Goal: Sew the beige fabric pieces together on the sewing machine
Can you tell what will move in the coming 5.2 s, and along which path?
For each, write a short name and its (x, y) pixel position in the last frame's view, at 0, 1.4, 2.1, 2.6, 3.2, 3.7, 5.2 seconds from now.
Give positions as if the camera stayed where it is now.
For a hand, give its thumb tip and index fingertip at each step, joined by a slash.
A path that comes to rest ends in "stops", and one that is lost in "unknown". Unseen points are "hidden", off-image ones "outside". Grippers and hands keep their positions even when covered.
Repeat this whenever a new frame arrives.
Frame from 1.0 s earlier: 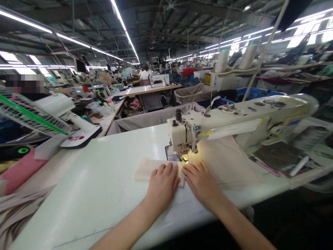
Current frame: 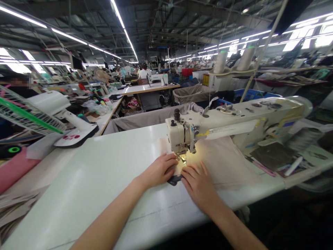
small beige fabric piece: (169, 156) (168, 153) (167, 150) (168, 149) (155, 179) (156, 181) (155, 159)
left hand: (173, 169)/(181, 166) (172, 166)/(180, 164) (173, 167)/(179, 160) (174, 165)/(178, 159) (176, 173)/(180, 173) (179, 173)/(181, 170) (177, 164)/(179, 164)

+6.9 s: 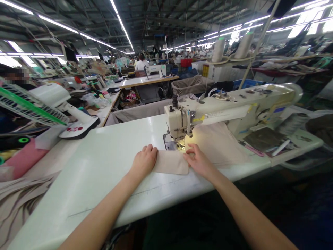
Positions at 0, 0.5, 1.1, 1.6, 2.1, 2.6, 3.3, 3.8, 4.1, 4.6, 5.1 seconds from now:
small beige fabric piece: (166, 162) (164, 163) (167, 162) (165, 161) (165, 162) (165, 162) (165, 158) (163, 157) (154, 170) (154, 167) (156, 167)
left hand: (154, 154)/(154, 154) (156, 151)/(155, 149) (156, 150)/(156, 149) (173, 169)/(175, 155) (177, 175)/(176, 155) (177, 177)/(176, 155) (175, 173)/(174, 152) (175, 173)/(179, 160) (178, 166)/(171, 160) (174, 165)/(180, 157) (175, 161)/(178, 153)
right hand: (183, 154)/(186, 145) (174, 162)/(181, 162) (180, 174)/(184, 154) (186, 163)/(192, 171) (185, 170)/(190, 171) (182, 180)/(178, 183) (188, 167)/(180, 166) (188, 165)/(180, 164) (185, 169)/(177, 168) (186, 169)/(179, 168) (187, 166)/(180, 165)

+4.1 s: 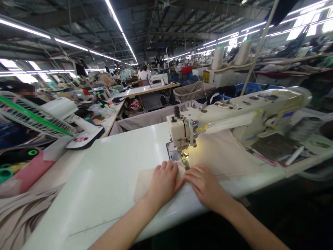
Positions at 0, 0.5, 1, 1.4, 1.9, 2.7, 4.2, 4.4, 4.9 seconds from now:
small beige fabric piece: (159, 182) (159, 178) (160, 179) (161, 171) (160, 169) (162, 168) (158, 154) (158, 154) (187, 190)
left hand: (183, 178)/(176, 171) (179, 177)/(184, 167) (180, 171)/(183, 163) (181, 166)/(182, 161) (181, 166)/(183, 161) (185, 180)/(190, 174) (177, 161)/(182, 156) (178, 160)/(182, 156) (183, 173)/(185, 172)
right hand: (191, 181)/(183, 180) (192, 181)/(184, 180) (193, 177)/(185, 176) (192, 173)/(185, 172) (192, 173)/(185, 172) (196, 178)/(184, 174) (190, 168)/(182, 166) (189, 168)/(182, 166) (191, 172)/(184, 171)

